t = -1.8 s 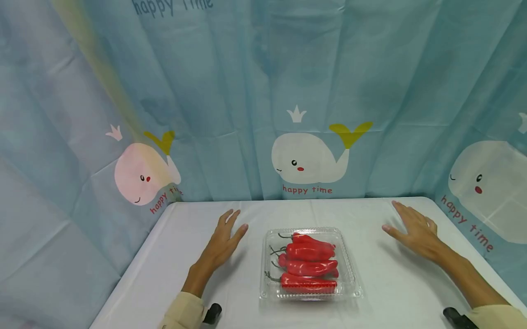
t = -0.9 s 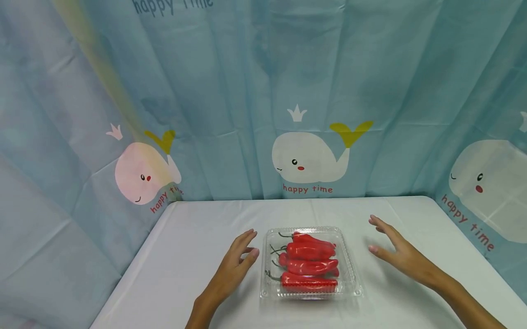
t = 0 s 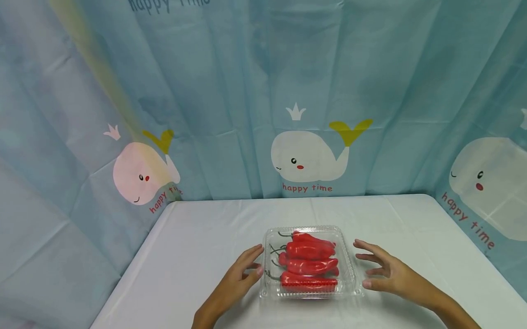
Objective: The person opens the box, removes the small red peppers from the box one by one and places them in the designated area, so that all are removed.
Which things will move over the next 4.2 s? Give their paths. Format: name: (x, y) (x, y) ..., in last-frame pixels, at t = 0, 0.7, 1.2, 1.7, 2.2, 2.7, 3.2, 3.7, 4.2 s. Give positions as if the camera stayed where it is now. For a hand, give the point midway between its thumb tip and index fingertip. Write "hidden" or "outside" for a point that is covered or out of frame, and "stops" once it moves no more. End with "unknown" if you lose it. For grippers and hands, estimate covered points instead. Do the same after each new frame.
left hand: (260, 259) (259, 267) (260, 273) (259, 273) (258, 271) (258, 274) (259, 276) (258, 274) (253, 271)
right hand: (355, 261) (352, 268) stops

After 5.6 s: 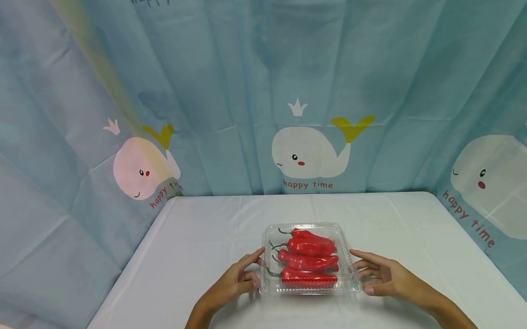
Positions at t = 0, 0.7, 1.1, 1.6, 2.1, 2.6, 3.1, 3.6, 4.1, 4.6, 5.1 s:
left hand: (258, 268) (257, 268) (257, 268) (257, 268) (258, 268) (257, 268) (257, 268) (255, 264) (253, 256) (257, 256) (261, 255)
right hand: (354, 270) (354, 270) (353, 269) (351, 267) (350, 267) (350, 267) (351, 266) (351, 267) (350, 263) (347, 249) (345, 235)

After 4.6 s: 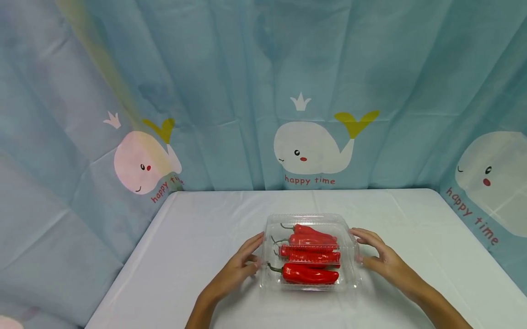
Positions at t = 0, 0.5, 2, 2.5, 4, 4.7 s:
right hand: (349, 245) (347, 232) (338, 222) (340, 222) (311, 231) (303, 240)

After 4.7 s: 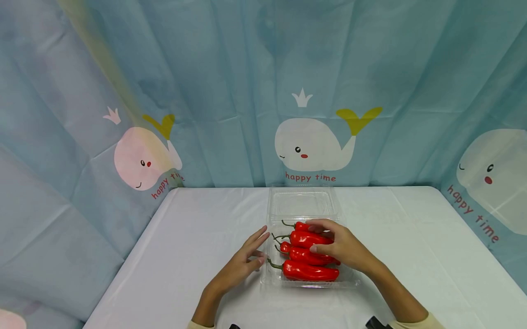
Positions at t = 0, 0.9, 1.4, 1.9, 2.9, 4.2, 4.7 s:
small red pepper: (312, 240) (313, 241) (313, 242) (314, 242) (336, 222) (358, 224) (361, 228)
right hand: (304, 238) (306, 243) (307, 243) (309, 244) (333, 216) (355, 217) (358, 221)

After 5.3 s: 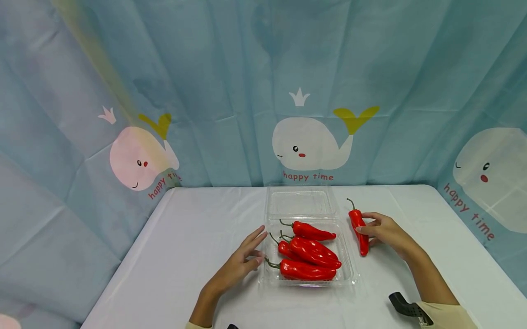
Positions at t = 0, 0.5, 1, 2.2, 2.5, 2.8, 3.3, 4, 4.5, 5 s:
right hand: (357, 224) (358, 224) (358, 225) (361, 223) (362, 220) (360, 214) (350, 208) (331, 215) (316, 227) (306, 240)

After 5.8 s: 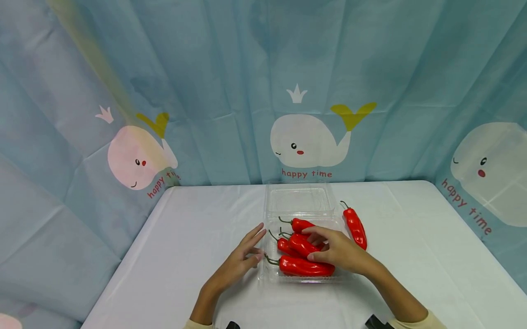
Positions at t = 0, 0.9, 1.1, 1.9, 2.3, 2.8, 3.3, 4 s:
small red pepper: (310, 249) (310, 249) (311, 249) (322, 236) (336, 226) (355, 217) (369, 217) (380, 221)
right hand: (301, 248) (302, 251) (302, 253) (313, 233) (327, 219) (348, 208) (364, 207) (376, 212)

